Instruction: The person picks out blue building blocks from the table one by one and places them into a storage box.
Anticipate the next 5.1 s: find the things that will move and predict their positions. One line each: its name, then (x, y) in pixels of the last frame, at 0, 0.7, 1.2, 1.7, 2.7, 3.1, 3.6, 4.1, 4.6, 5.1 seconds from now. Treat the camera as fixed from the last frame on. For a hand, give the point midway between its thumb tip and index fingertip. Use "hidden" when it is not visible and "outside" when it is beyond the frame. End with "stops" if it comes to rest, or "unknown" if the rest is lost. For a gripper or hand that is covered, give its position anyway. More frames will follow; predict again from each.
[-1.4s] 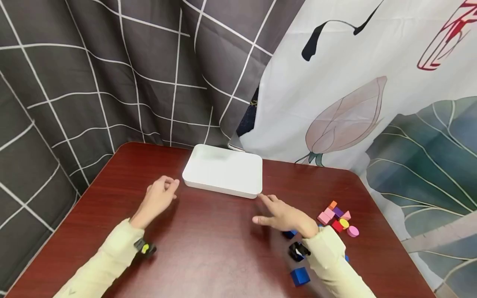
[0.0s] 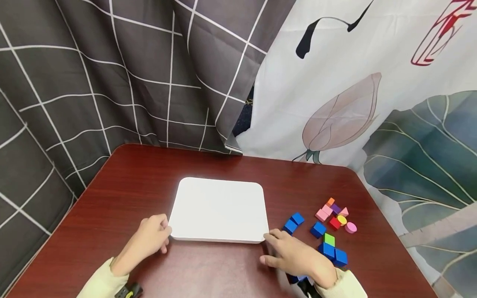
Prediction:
white storage tray: (219, 210) (222, 230) (223, 233) (224, 228) stops
blue cube block: (294, 277) (294, 277) (294, 277) (294, 277) (293, 266) (283, 236) (245, 218) (237, 218) stops
left hand: (169, 231) (167, 259) (169, 264) (168, 265) (169, 264) (172, 260) (172, 259) (178, 253) stops
right hand: (265, 251) (276, 279) (288, 269) (294, 270) (293, 270) (281, 241) (246, 221) (241, 222) (240, 214) (282, 212)

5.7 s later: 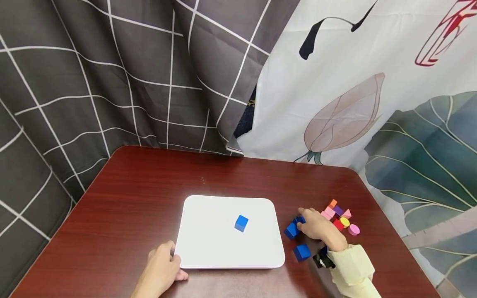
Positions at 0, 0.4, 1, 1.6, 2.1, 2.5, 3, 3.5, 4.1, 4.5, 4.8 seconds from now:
blue cube block: (300, 220) (299, 224) (287, 215) (261, 233) (259, 237) stops
blue cube block: (322, 232) (322, 232) (322, 232) (322, 232) (322, 232) (322, 232) (319, 233) (316, 233) (297, 216) (276, 208) (262, 216)
right hand: (302, 220) (301, 223) (287, 217) (261, 240) (260, 241) (269, 230) (312, 224) (317, 236) (297, 217) (275, 211) (263, 218)

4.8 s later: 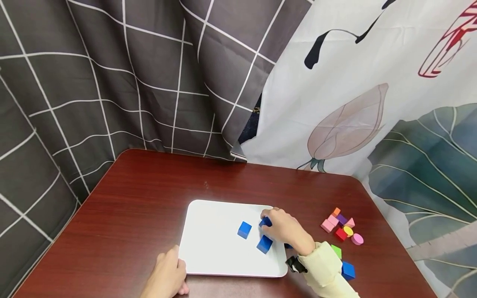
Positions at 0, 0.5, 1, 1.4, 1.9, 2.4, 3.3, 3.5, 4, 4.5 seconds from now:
blue cube block: (293, 241) (293, 241) (293, 241) (293, 241) (290, 243) (292, 232) (253, 253) (251, 255) (250, 258) (252, 260)
right hand: (265, 224) (263, 230) (271, 223) (291, 233) (289, 248) (291, 234) (253, 256) (252, 257) (252, 263) (258, 254)

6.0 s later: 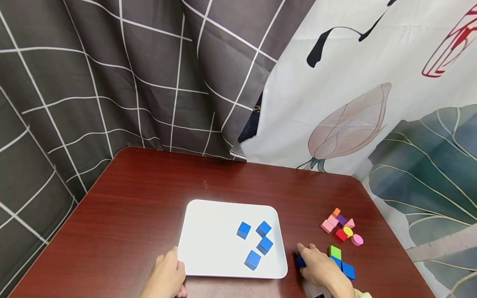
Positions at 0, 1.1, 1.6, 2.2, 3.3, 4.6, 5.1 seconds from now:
blue cube block: (300, 261) (281, 237) (247, 237) (234, 246) (239, 248) stops
right hand: (302, 264) (280, 241) (251, 241) (241, 250) (261, 244) (339, 271) (335, 269)

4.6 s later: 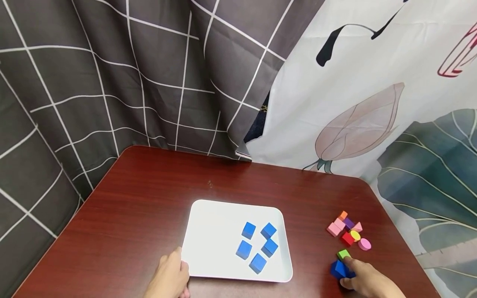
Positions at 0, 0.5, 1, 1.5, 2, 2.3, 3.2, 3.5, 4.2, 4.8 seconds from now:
blue cube block: (338, 269) (339, 268) (332, 263) (309, 251) (290, 232) (277, 225) (229, 237) (229, 240) (232, 237) (232, 237)
right hand: (346, 276) (341, 274) (330, 266) (309, 253) (291, 235) (277, 230) (233, 240) (232, 241) (283, 236) (336, 276)

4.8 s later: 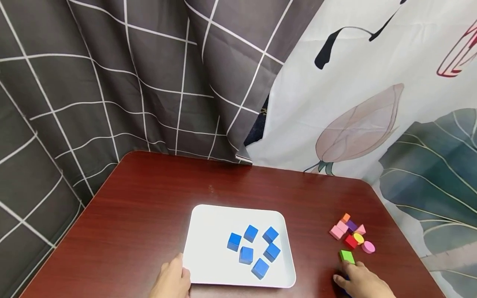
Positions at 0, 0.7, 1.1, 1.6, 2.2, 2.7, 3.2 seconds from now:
blue cube block: hidden hidden (322, 253) (280, 229) (241, 224) (237, 225) (240, 227)

